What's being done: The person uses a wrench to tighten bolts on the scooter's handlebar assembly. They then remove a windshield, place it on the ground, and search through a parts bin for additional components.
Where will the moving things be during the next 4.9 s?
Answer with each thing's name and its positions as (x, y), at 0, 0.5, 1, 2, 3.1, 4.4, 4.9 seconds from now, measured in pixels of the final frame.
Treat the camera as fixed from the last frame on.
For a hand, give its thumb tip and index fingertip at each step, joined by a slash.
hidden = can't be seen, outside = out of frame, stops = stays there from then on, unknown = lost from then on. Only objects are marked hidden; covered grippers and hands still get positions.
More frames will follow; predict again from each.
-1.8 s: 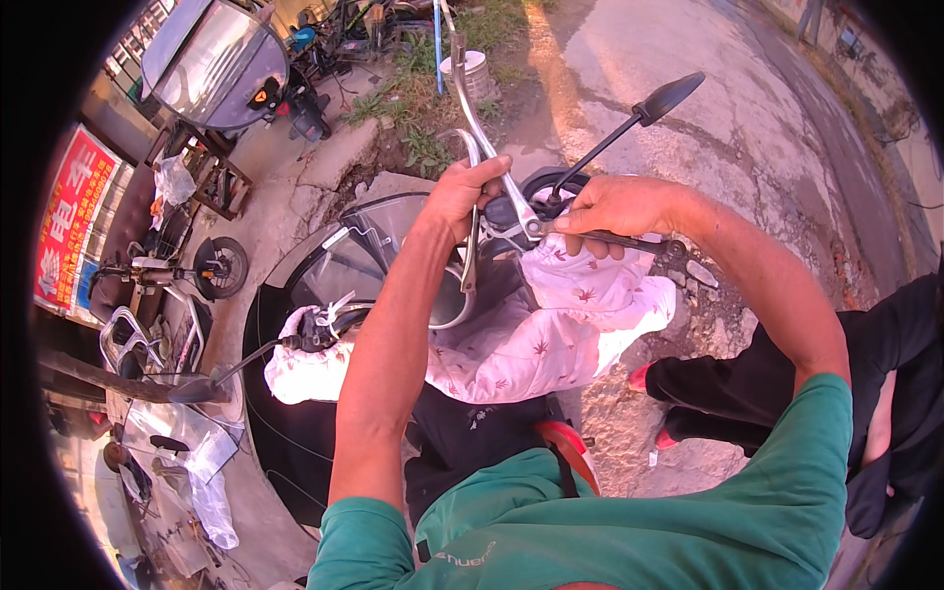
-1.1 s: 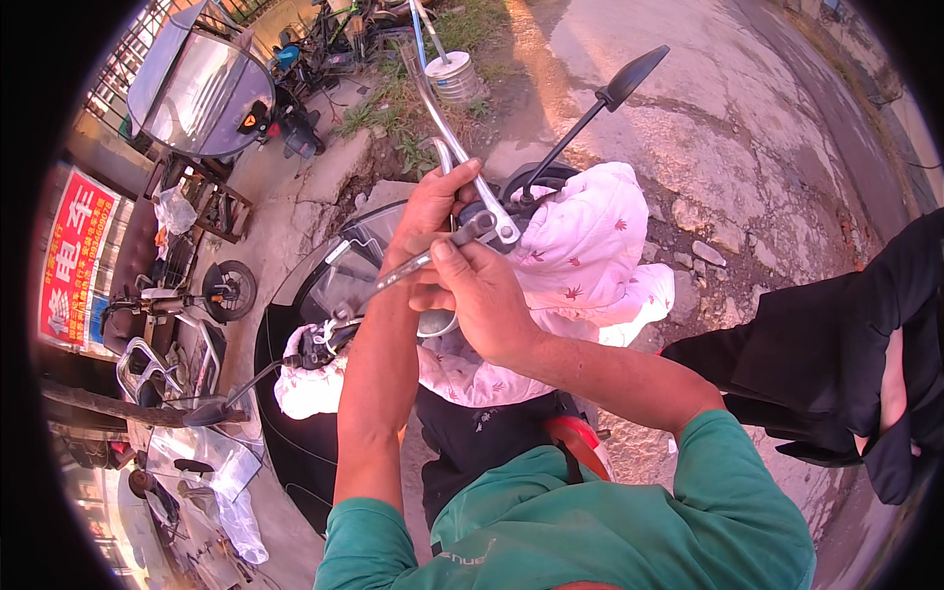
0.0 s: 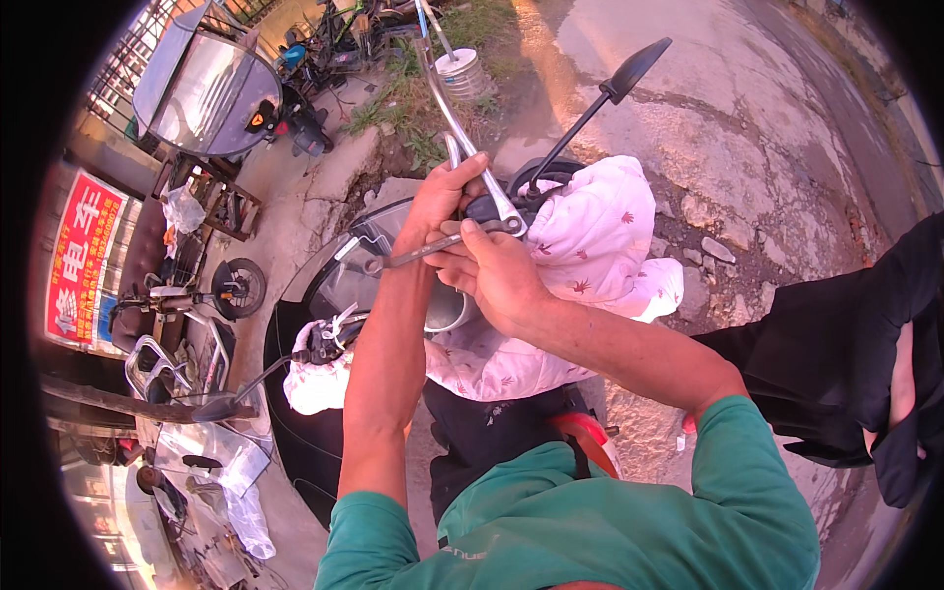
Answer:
steel combination wrench: (440, 245) (594, 258) (598, 223) (594, 258) (462, 284) (580, 410) (539, 428)
curved chrome bracket tube: (456, 199) (463, 209) (465, 207) (463, 210) (464, 206) (492, 235) (476, 412)
left hand: (486, 158)/(481, 174) (490, 157)/(489, 170) (493, 153)/(500, 167) (489, 154)/(494, 167) (491, 153)/(495, 166) (517, 254)/(513, 236) (451, 374)/(481, 378)
right hand: (468, 225)/(443, 238) (551, 231)/(552, 257) (551, 225)/(575, 237) (550, 234)/(551, 262) (477, 247)/(459, 273) (570, 385)/(563, 407) (518, 424)/(519, 429)

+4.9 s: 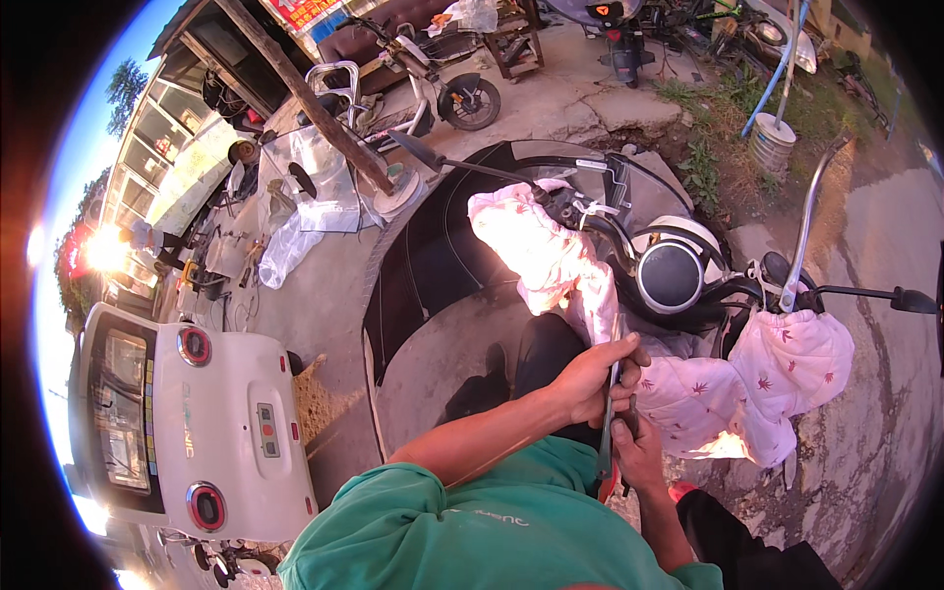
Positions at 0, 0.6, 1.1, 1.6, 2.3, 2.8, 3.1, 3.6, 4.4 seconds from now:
steel combination wrench: (625, 440) (571, 431) (438, 344) (377, 344) (458, 245) (382, 263) (327, 338) (315, 426) (362, 233)
curved chrome bracket tube: (614, 381) (538, 368) (426, 321) (368, 336) (438, 240) (366, 257) (315, 351) (318, 431) (363, 240)
checked scooter canopy with windshield: (413, 280) (413, 280) (413, 280) (402, 322) (435, 321) (453, 365) stops
left hand: (632, 337)/(645, 363) (421, 340)/(434, 357) (380, 397)/(377, 406) (362, 432)/(358, 431) (386, 435)/(381, 434) (371, 349)/(378, 345) (313, 384)/(291, 376) (343, 483)/(332, 498) (417, 286)/(403, 256)
right hand: (621, 421)/(609, 423) (536, 419)/(543, 415) (418, 357)/(431, 353) (365, 361)/(372, 362) (444, 263)/(450, 265) (377, 274)/(388, 271) (322, 352)/(333, 368) (314, 444)/(324, 445) (351, 239)/(351, 244)

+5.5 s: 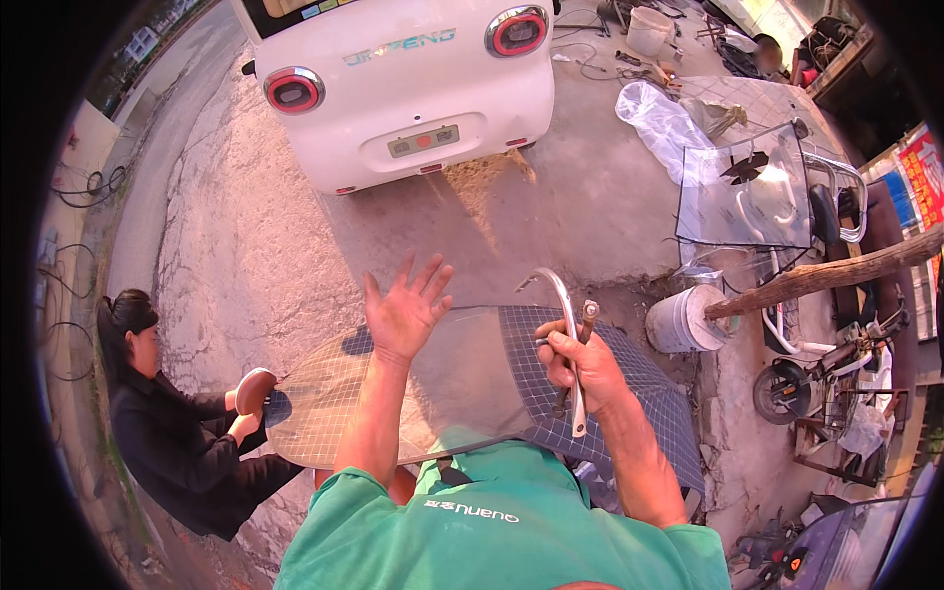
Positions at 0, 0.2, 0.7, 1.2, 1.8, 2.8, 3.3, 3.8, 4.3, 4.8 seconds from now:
steel combination wrench: (577, 354) (580, 357) (605, 405) (593, 399) hidden hidden (606, 389) hidden hidden hidden
curved chrome bracket tube: (571, 336) (573, 338) (599, 393) (587, 393) (583, 413) (550, 408) (601, 358) (562, 429) (571, 429) (579, 432)
left hand: (372, 272)/(418, 253) (433, 288)/(471, 286) (462, 315)/(475, 313) (379, 318)/(383, 299) (437, 382)/(433, 370) (441, 419)/(434, 407) (325, 353)/(317, 337) (450, 437)/(443, 415) (445, 436)/(438, 417) (410, 433)/(398, 419)
right hand: (555, 336)/(540, 334) (557, 351)/(546, 344) (583, 404)/(578, 401) (571, 401)/(570, 401) (568, 416)/(563, 414) (542, 422)/(540, 423) (580, 402)/(581, 402) (561, 443)/(561, 437) (568, 444)/(569, 435) (576, 446)/(575, 437)

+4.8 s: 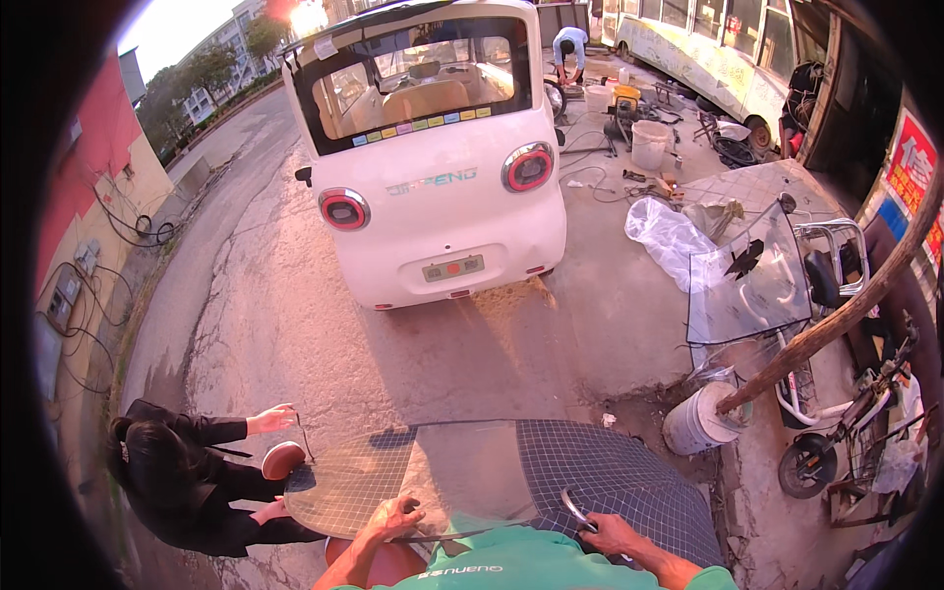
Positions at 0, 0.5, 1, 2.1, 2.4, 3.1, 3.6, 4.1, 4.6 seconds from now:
curved chrome bracket tube: (586, 521) (588, 519) (592, 525) (549, 500) (522, 494) (549, 499) (580, 498) (620, 461) (618, 380)
checked scooter canopy with windshield: (504, 472) (503, 477) (502, 478) (492, 475) (482, 472) (490, 467) (499, 466) (541, 422) (648, 396)
left hand: (424, 514)/(415, 503) (336, 507)/(331, 510) (316, 524)/(313, 536) (335, 519)/(344, 516) (345, 519)/(356, 519) (351, 523)/(365, 519) (352, 482)/(364, 485) (420, 409)/(425, 399) (520, 314)/(529, 300)
right hand: (582, 532)/(582, 526) (586, 536)/(587, 528) (589, 539)/(590, 532) (556, 514)/(558, 509) (519, 508)/(519, 503) (542, 516)/(552, 514) (574, 510)/(583, 506) (617, 482)/(617, 476) (632, 403)/(650, 401)

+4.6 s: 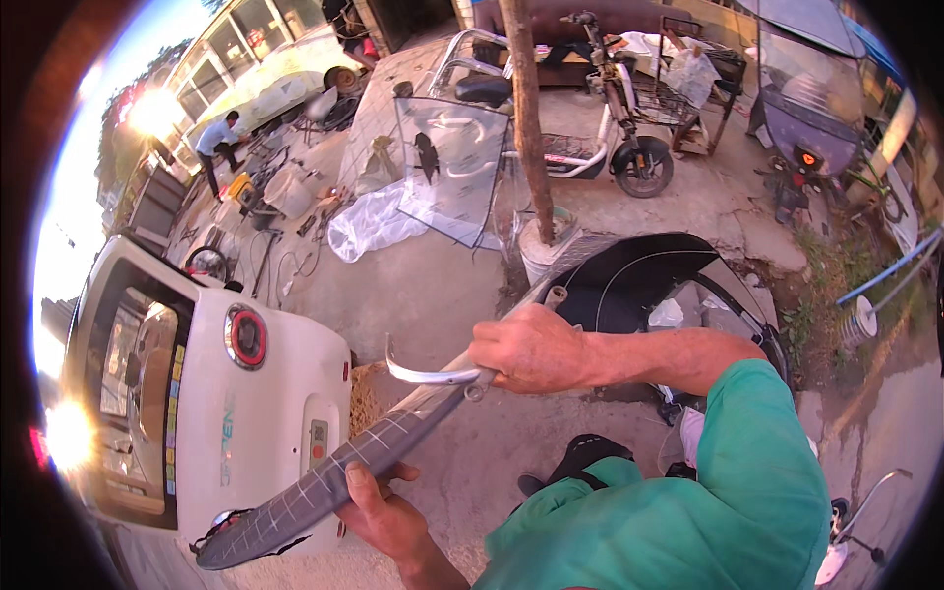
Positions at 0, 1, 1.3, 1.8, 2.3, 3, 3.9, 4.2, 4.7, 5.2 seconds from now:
steel combination wrench: (516, 339) (626, 78) (620, 42) (743, 113) hidden hidden (374, 154) (357, 117) (386, 86) hidden
curved chrome bracket tube: (457, 376) (626, 35) (610, 6) (721, 61) (724, 213) (544, 229) (375, 148) (361, 111) (390, 83) (422, 62)
checked scooter canopy with windshield: (494, 332) (508, 149) (546, 152) (626, 181) (645, 245) (645, 311) stops
left hand: (350, 464)/(343, 440) (328, 310)/(343, 302) (378, 303)/(410, 291) (521, 276)/(528, 269) (435, 315)/(441, 317) (357, 296)/(364, 300) (287, 257)/(289, 266) (286, 178)/(289, 183) (350, 94)/(353, 98) (365, 101)/(364, 107)
right hand: (488, 368)/(493, 348) (586, 47)/(609, 57) (578, 27)/(604, 35) (703, 79)/(718, 82) (714, 223)/(719, 210) (533, 237)/(538, 241) (366, 150)/(370, 156) (353, 112)/(355, 121) (382, 81)/(382, 88) (414, 60)/(416, 65)

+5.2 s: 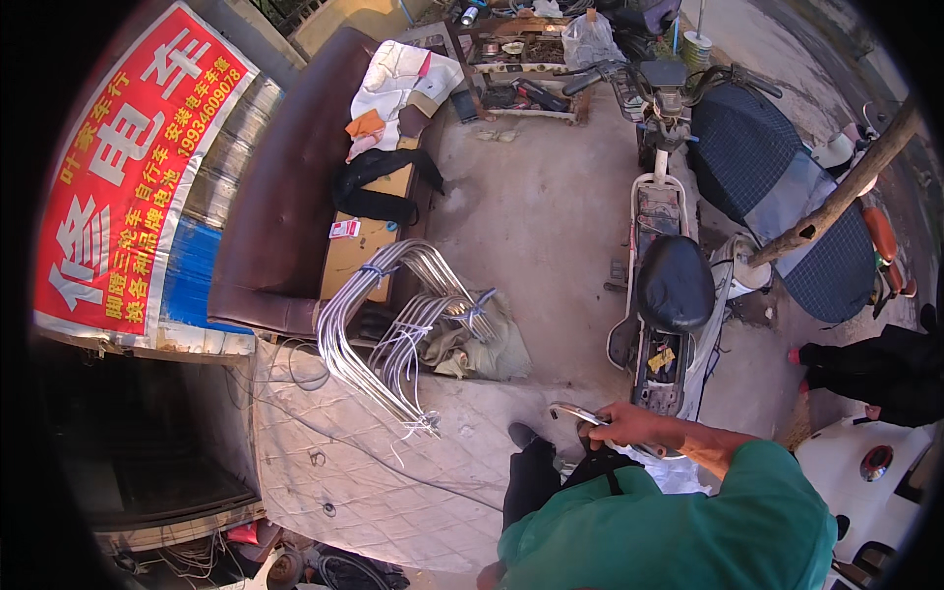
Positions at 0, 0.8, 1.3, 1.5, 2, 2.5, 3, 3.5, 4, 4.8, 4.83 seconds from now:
steel combination wrench: hidden hidden hidden hidden hidden (549, 99) (574, 83) (561, 117) (561, 138) stops
curved chrome bracket tube: (590, 417) (595, 247) (616, 242) (595, 222) (542, 133) (548, 96) (574, 81) (571, 113) (577, 133) stops
left hand: (497, 557)/(498, 555) (435, 268)/(437, 270) (449, 124)/(451, 129) (465, 128)/(467, 134) (496, 83)/(498, 84) (554, 58)/(557, 52) (550, 68)/(558, 65) (539, 69)/(544, 67) (550, 60)/(552, 56) (548, 65)/(552, 64) (549, 64)/(553, 64)
right hand: (596, 435)/(586, 435) (590, 259)/(591, 261) (605, 248)/(605, 256) (580, 224)/(580, 231) (529, 131)/(531, 136) (546, 99)/(548, 98) (569, 84)/(570, 83) (565, 113)/(565, 113) (574, 133)/(574, 133) stops

